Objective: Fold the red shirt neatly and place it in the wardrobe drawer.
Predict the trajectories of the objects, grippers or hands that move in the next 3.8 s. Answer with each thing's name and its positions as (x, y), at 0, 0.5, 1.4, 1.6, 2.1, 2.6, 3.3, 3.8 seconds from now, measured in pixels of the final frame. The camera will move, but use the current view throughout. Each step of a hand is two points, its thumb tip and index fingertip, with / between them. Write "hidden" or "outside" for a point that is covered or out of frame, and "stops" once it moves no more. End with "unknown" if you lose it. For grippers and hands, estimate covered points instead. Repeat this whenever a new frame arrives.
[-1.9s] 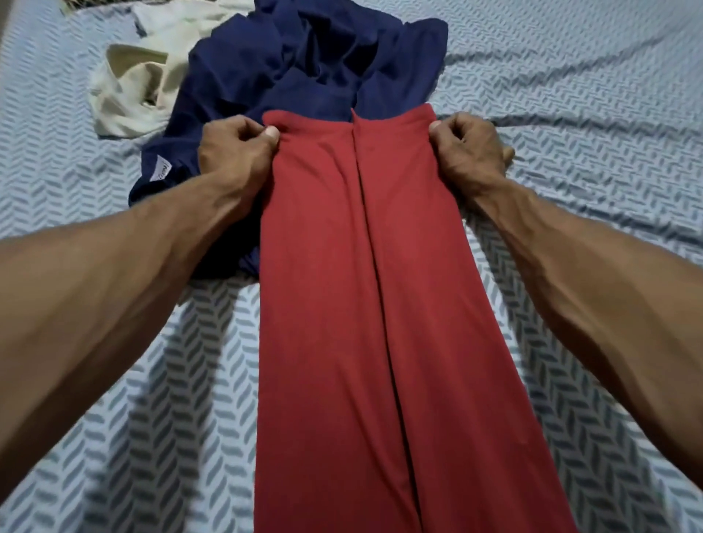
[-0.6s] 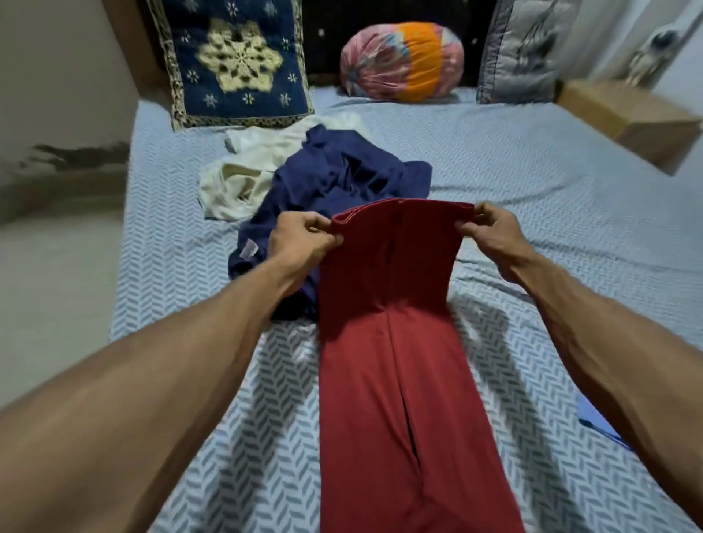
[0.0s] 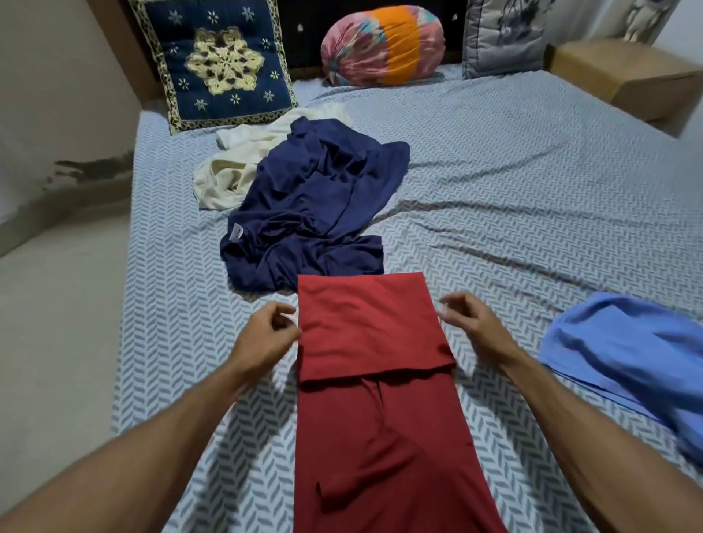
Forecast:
red polo shirt: (379, 401) (379, 396) outside outside outside outside (371, 492) (314, 417)
left hand: (308, 329)/(299, 317) (315, 266)/(304, 275) (298, 474)/(308, 464) outside outside (303, 445)/(296, 453) (284, 518)/(284, 478) (201, 510)/(203, 426)
right hand: (430, 318)/(439, 311) (411, 268)/(422, 275) (506, 453)/(502, 441) outside outside (460, 427)/(476, 450) (445, 494)/(426, 446) (415, 442)/(398, 383)

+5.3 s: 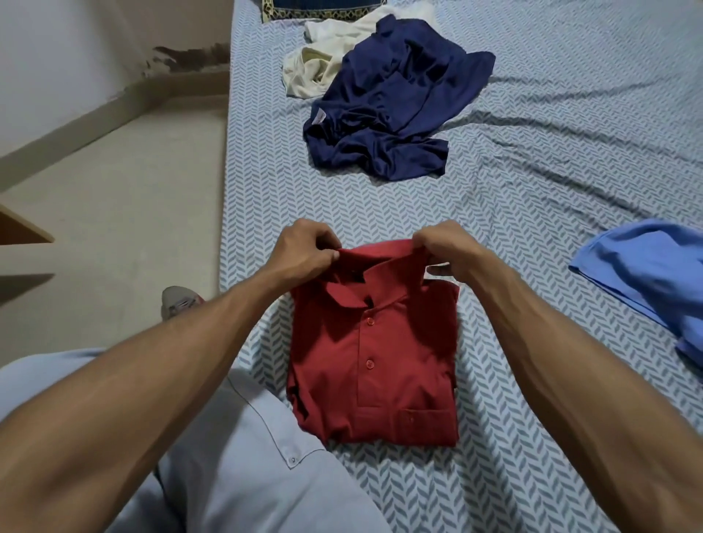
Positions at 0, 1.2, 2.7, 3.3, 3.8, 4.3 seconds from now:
left hand: (331, 256)/(339, 249) (372, 248)/(383, 242) (412, 287)/(395, 298) (306, 258)/(326, 251) (326, 271)/(339, 273) (314, 274)/(298, 262)
right hand: (415, 250)/(414, 246) (420, 267)/(420, 260) (417, 273)/(392, 265) (383, 267)/(367, 263) (336, 281)/(349, 284) (407, 265)/(410, 249)

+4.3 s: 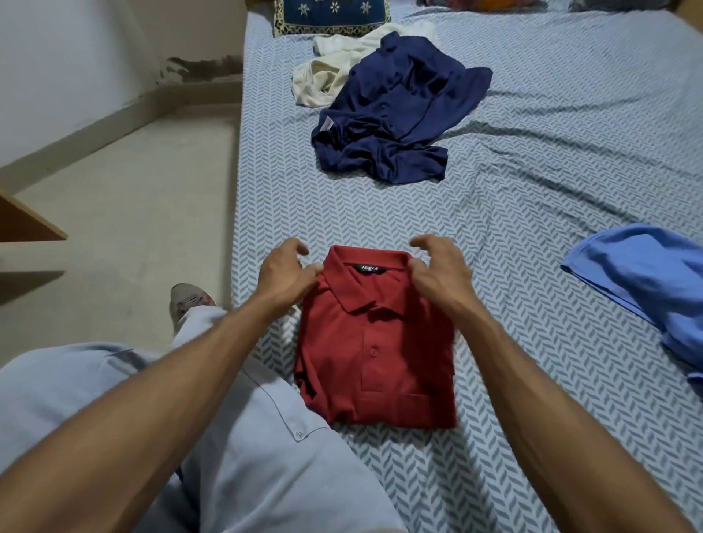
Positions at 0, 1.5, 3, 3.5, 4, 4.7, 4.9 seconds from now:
red polo shirt: (376, 341) (377, 342) (92, 266) outside hidden hidden hidden
left hand: (322, 266)/(307, 255) (307, 267)/(309, 275) outside/(5, 181) outside unknown
right hand: (409, 259)/(412, 245) (447, 281)/(449, 285) (208, 192)/(180, 138) (12, 186)/outside unknown

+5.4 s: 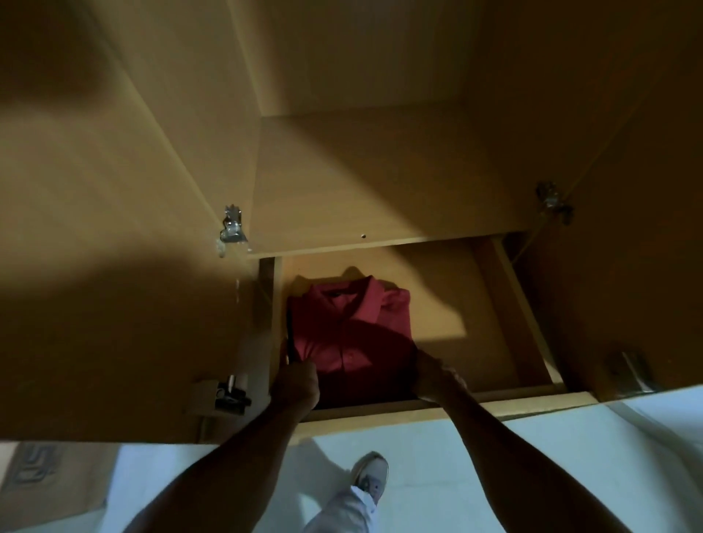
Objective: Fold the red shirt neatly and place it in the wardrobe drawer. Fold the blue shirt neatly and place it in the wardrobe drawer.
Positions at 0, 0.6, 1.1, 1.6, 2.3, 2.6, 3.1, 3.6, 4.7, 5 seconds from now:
red polo shirt: (351, 343) (344, 370) (344, 370) hidden hidden hidden hidden hidden hidden hidden
left hand: (307, 374)/(303, 364) (376, 453)/(376, 424) outside outside outside outside outside outside outside outside
right hand: (404, 377)/(409, 342) (503, 526)/(499, 488) outside unknown

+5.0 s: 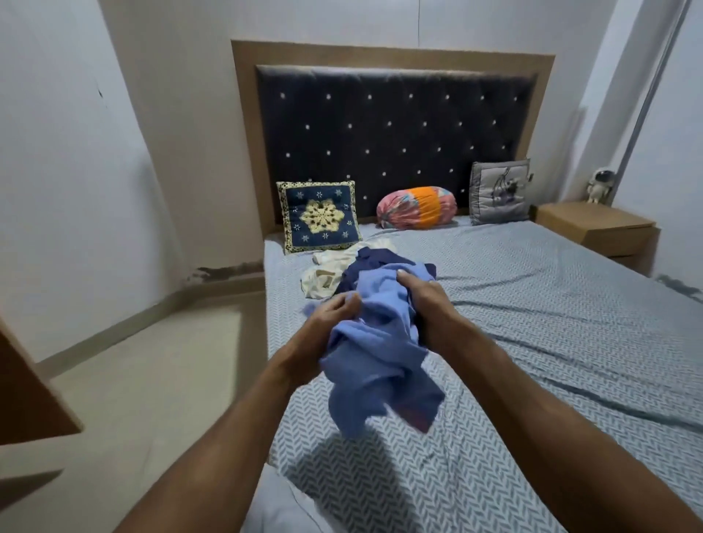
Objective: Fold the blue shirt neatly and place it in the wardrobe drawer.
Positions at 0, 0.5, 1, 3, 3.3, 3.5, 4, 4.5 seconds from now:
light blue shirt: (379, 343) (386, 323) (367, 318) hidden (391, 266) (390, 347) (395, 449) (396, 451)
left hand: (370, 292)/(383, 311) (338, 274)/(347, 275) (363, 164)/(358, 175) unknown
right hand: (396, 274)/(386, 274) (402, 263)/(376, 272) (392, 236)/(402, 238) unknown

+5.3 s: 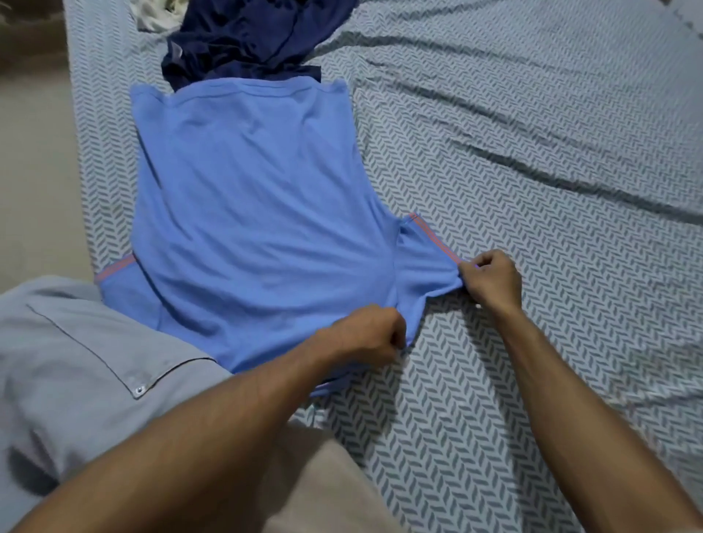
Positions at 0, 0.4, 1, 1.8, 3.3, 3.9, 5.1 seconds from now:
light blue shirt: (264, 225) (269, 231) (296, 235) (287, 234) (270, 233) (268, 228) (245, 250)
left hand: (392, 348)/(394, 345) (342, 222)/(353, 218) (344, 97)/(340, 86) (338, 122)/(328, 94) (120, 231)/(129, 247) (146, 262)/(111, 270) (69, 295)/(59, 301)
right hand: (462, 267)/(471, 268) (376, 213)/(382, 210) (385, 207)/(393, 207) (387, 211)/(397, 212) (149, 127)/(143, 110) (142, 97)/(151, 84) (147, 341)/(128, 343)

